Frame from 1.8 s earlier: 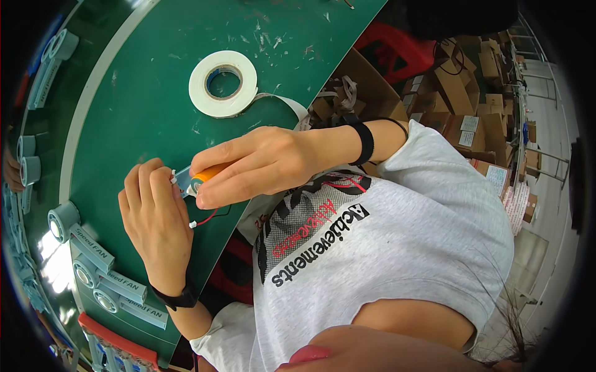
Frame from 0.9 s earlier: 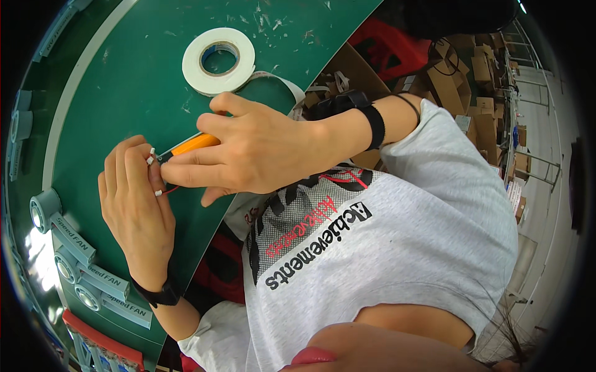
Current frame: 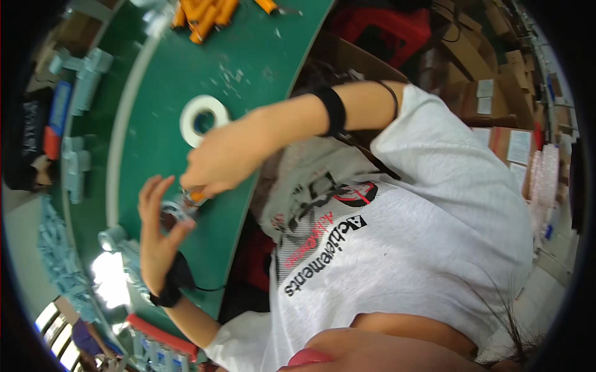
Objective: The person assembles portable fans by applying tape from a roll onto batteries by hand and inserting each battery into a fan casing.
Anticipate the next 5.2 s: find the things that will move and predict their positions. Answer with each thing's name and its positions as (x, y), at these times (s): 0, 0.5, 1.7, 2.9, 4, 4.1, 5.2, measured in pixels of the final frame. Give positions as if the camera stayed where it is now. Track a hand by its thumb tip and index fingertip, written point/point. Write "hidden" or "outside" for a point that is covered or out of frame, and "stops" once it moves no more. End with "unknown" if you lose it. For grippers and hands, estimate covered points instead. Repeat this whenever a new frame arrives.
white tape roll: (204, 121) (204, 121) (204, 121) (150, 138) (189, 110) (189, 111) (239, 61)
light blue fan casing: (179, 209) (79, 170) hidden hidden hidden hidden hidden
light blue fan casing: hidden (88, 70) (126, 161) hidden (137, 164) (137, 164) (142, 174)
orange battery: (266, 6) (266, 6) (266, 6) (266, 6) (218, 55) (214, 71) (321, 9)
light blue fan casing: hidden (75, 75) (136, 206) hidden (127, 186) stops
left hand: (189, 214)/(170, 185) (84, 187)/(56, 168) unknown
right hand: (208, 192)/(199, 183) (105, 42)/(106, 32) (147, 206)/(140, 229) (305, 169)/(289, 162) (212, 81)/(211, 79) (205, 94)/(207, 91) (308, 32)/(299, 12)

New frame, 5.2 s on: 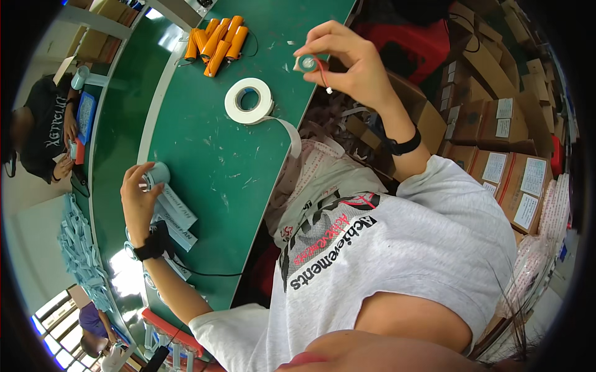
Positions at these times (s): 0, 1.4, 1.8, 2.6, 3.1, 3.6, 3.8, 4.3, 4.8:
white tape roll: (249, 100) (249, 100) (249, 100) (249, 100) (204, 115) (247, 157) (247, 148) (252, 147) (241, 157)
light blue fan casing: (167, 193) (187, 177) (183, 176) (138, 91) stops
orange battery: (311, 64) (198, 178) (181, 148) (145, 67) stops
orange battery: hidden hidden hidden (202, 58) outside (184, 11) (187, 22) (204, 44) (216, 36)
left hand: (163, 192)/(144, 156) (186, 148)/(181, 144) (191, 173)/(185, 149) (213, 97)/(200, 81) (203, 115)/(197, 102) (232, 156)/(225, 138) (239, 149)/(231, 128) (202, 154)/(203, 136) (230, 165)/(233, 134)
right hand: (311, 74)/(301, 55) (241, 190)/(203, 165) (237, 189)/(213, 160) (211, 60)/(208, 57) (199, 13)/outside (176, 28)/(177, 11) (180, 44)/(178, 32) (200, 54)/(190, 48) (215, 41)/(208, 42)

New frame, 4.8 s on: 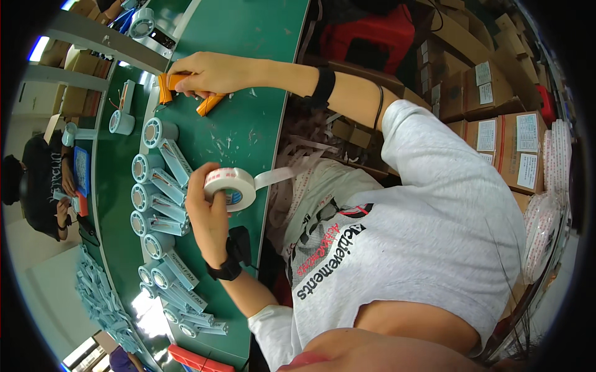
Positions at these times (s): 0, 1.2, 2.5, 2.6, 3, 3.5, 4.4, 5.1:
white tape roll: (229, 189) (227, 139) (196, 126) (195, 127) (134, 177) (153, 158) (202, 130) (223, 127)
orange battery: (177, 82) (244, 72) (253, 78) (252, 71) (280, 73) (243, 137) (222, 93) (260, 85)
left hand: (220, 199)/(216, 168) (210, 134)/(208, 92) (197, 119)/(201, 115) (190, 125)/(192, 113) (128, 176)/(118, 147) (147, 156)/(141, 128) (188, 134)/(179, 110) (172, 138)/(152, 120)
right hand: (176, 87)/(172, 88) (231, 62)/(224, 63) (249, 66)/(245, 82) (248, 57)/(245, 71) (285, 70)/(285, 54) (222, 165)/(224, 149) (215, 69)/(204, 77) (257, 97)/(248, 76)

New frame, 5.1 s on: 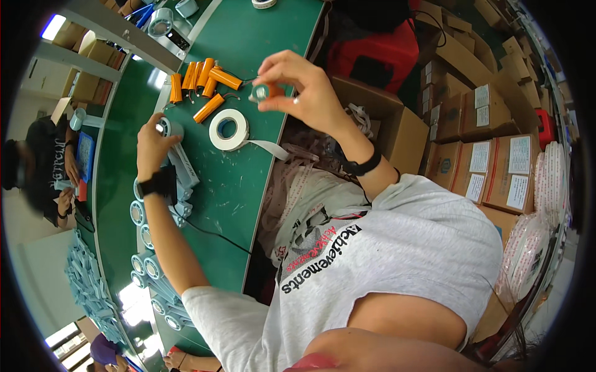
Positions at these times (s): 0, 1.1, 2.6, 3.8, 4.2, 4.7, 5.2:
white tape roll: (228, 129) (228, 129) (228, 129) (208, 141) (247, 146) stops
orange battery: (267, 92) hidden (133, 112) (133, 112) hidden hidden hidden
light blue fan casing: (177, 149) (202, 173) (141, 94) (141, 94) (141, 94) (141, 94) hidden
orange battery: (225, 79) (225, 79) (270, 77) (221, 113) (279, 21) (246, 125) (224, 229)
light blue fan casing: (163, 245) (163, 245) (163, 245) (163, 245) (163, 245) (190, 261) (215, 274)
light blue fan casing: (162, 165) (162, 165) (162, 165) (162, 165) (162, 165) (174, 190) (186, 221)
left hand: (180, 132)/(162, 112) (206, 156)/(202, 152) (219, 126)/(202, 129) (194, 136)/(190, 119) (244, 142)/(226, 118) (158, 174)/(139, 163) (193, 274)/(179, 278)
right hand: (264, 103)/(258, 84) (261, 190)/(221, 174) (279, 86)/(272, 72) (204, 120)/(203, 119) outside (245, 135)/(236, 129) (221, 231)/(206, 224)

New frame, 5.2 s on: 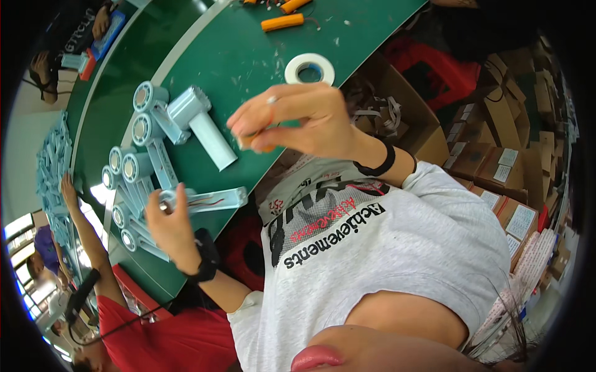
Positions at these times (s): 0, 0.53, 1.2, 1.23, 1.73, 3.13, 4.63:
white tape roll: (309, 72) (309, 72) (309, 72) (309, 72) (309, 72) (304, 66) (299, 12)
orange battery: (258, 142) hidden hidden hidden (208, 189) hidden hidden
light blue fan casing: (198, 200) (199, 209) (200, 210) (197, 215) (199, 204) outside outside
orange battery: (282, 22) (282, 22) (282, 22) (282, 22) (282, 22) (350, 78) outside
left hand: (174, 190)/(156, 191) (210, 211)/(206, 198) (192, 196)/(188, 192) (190, 195)/(187, 190) (179, 198)/(173, 188) (288, 62)/(292, 42) (276, 8)/outside
right hand: (254, 143)/(243, 125) (222, 227)/(215, 224) (244, 202)/(217, 205) (242, 204)/(213, 205) (247, 214)/(207, 202) (327, 89)/(335, 76) outside

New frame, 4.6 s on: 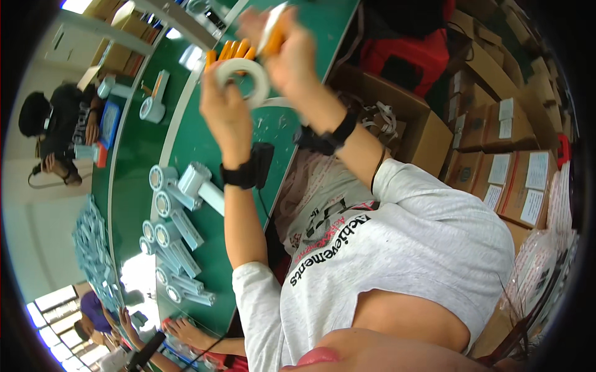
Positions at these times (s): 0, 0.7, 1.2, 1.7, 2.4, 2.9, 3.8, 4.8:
white tape roll: (241, 84) (256, 109) (256, 109) (256, 109) (256, 109) (256, 109) (233, 127) (224, 142)
light blue fan casing: (202, 187) (223, 175) (218, 151) (222, 150) (209, 153) (147, 121) (159, 108) (159, 108)
orange battery: (274, 33) (266, 111) (213, 146) (221, 144) (221, 148) (151, 105) (165, 90) (165, 90)
orange battery: hidden (245, 63) (245, 63) (245, 63) (245, 63) (243, 70) (275, 69) (246, 101)
left hand: (226, 85)/(215, 68) (216, 184)/(209, 146) (222, 166)/(219, 152) (221, 154)/(215, 151) (206, 151)/(202, 140) (146, 144)/(141, 126) (227, 120)/(224, 108) (244, 121)/(231, 112)
right hand: (297, 3)/(273, 3) (278, 107)/(264, 79) (236, 151)/(231, 147) (246, 149)/(233, 147) (252, 165)/(221, 149) (250, 69)/(245, 65) (263, 70)/(269, 76) (240, 125)/(217, 102)

